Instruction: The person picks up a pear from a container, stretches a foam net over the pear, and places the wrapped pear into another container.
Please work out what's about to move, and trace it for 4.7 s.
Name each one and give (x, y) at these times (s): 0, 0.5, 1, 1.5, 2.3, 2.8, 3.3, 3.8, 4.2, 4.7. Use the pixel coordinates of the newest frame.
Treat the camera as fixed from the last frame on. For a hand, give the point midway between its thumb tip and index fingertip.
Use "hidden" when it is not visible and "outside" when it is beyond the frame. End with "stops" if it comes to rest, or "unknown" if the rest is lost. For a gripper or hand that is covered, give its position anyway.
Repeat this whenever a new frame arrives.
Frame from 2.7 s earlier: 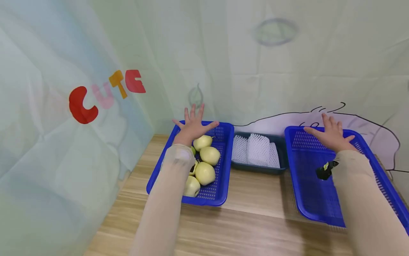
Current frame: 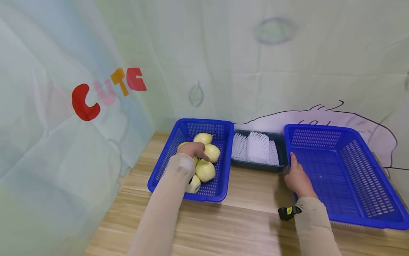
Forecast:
pale yellow pear: (205, 171) (207, 171) (209, 172) (210, 169) (222, 148) (234, 150) (251, 149) (256, 157) (259, 162) (261, 177)
left hand: (199, 157) (198, 165) (202, 168) (204, 167) (214, 144) (228, 146) (244, 144) (249, 152) (252, 158) (253, 174)

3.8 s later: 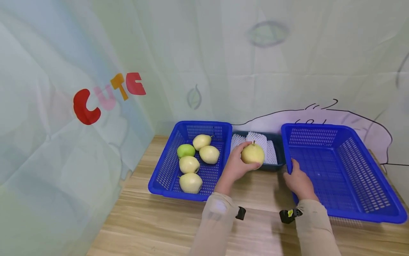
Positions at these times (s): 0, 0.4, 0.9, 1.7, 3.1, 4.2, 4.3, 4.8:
pale yellow pear: (253, 156) (256, 161) (259, 175) (258, 180) stops
white foam net sleeve: (257, 139) (257, 139) (257, 139) (257, 139) (257, 139) (259, 136) (257, 136) (243, 160)
left hand: (247, 152) (249, 157) (252, 174) (252, 179) (233, 160) (232, 160) (231, 158) (235, 158)
right hand: (281, 165) (281, 165) (282, 166) (281, 166) (272, 141) (261, 132) (260, 133) (242, 154)

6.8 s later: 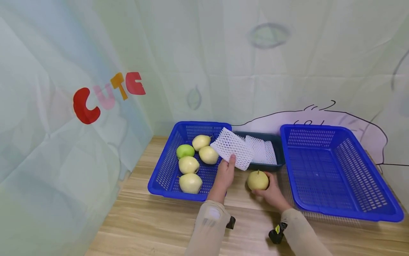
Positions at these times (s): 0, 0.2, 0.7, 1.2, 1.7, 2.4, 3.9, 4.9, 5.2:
pale yellow pear: (258, 181) (258, 179) (256, 172) (255, 170) (252, 163) (248, 163) (247, 158) stops
white foam net sleeve: (232, 149) (232, 148) (232, 148) (236, 150) (239, 151) (244, 154) stops
left hand: (227, 154) (226, 154) (227, 154) (230, 157) (236, 160) (239, 162) (237, 159) stops
right hand: (250, 181) (250, 178) (249, 171) (248, 168) (247, 164) (247, 159) stops

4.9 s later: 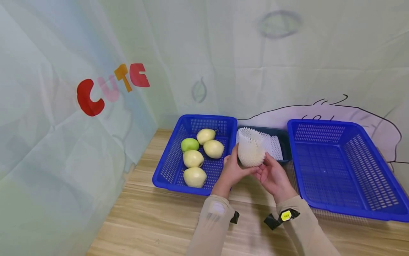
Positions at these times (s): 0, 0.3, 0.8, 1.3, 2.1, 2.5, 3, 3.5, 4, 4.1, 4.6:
pale yellow pear: (251, 154) (251, 154) (249, 152) (250, 152) (248, 151) (248, 150) (250, 151) (258, 148) (315, 122) (318, 128) (305, 140)
white foam net sleeve: (251, 149) (251, 149) (249, 148) (249, 149) (247, 147) (246, 147) (249, 149) (258, 145) (317, 119) (320, 125) (306, 137)
left hand: (240, 154) (240, 154) (239, 154) (239, 154) (237, 151) (237, 152) (237, 155) (239, 152) (232, 146) (234, 147) (236, 149)
right hand: (252, 153) (252, 153) (251, 153) (252, 153) (250, 154) (252, 153) (245, 148) (252, 143) (307, 120) (313, 125) (300, 138)

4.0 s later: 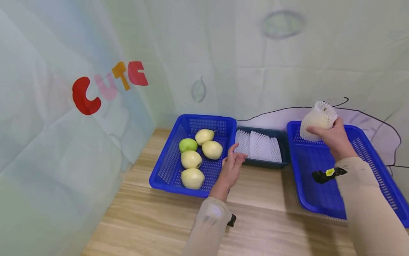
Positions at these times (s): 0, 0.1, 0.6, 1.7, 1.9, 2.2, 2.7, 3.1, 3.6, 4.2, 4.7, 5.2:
pale yellow pear: (316, 125) (319, 131) (305, 142) stops
pale yellow pear: (192, 178) (192, 178) (192, 178) (192, 178) (192, 178) (192, 178) (192, 178) (192, 178) (199, 180) (206, 176) (213, 151) (223, 141)
white foam net sleeve: (318, 122) (321, 128) (306, 139) stops
left hand: (231, 148) (233, 148) (234, 151) (237, 153) (238, 155) (236, 155) (195, 140) (182, 166) (191, 170) (202, 173) (208, 148) (218, 139)
right hand: (308, 122) (313, 127) (299, 140) unknown

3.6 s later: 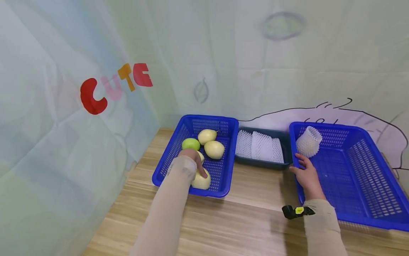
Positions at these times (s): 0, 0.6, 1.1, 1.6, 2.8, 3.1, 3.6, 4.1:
pale yellow pear: (200, 178) (208, 175) (214, 151) (224, 141) (266, 148) (265, 160) (263, 175) (262, 177)
left hand: (193, 169) (203, 172) (210, 148) (219, 138) (260, 145) (259, 156) (257, 171) (256, 174)

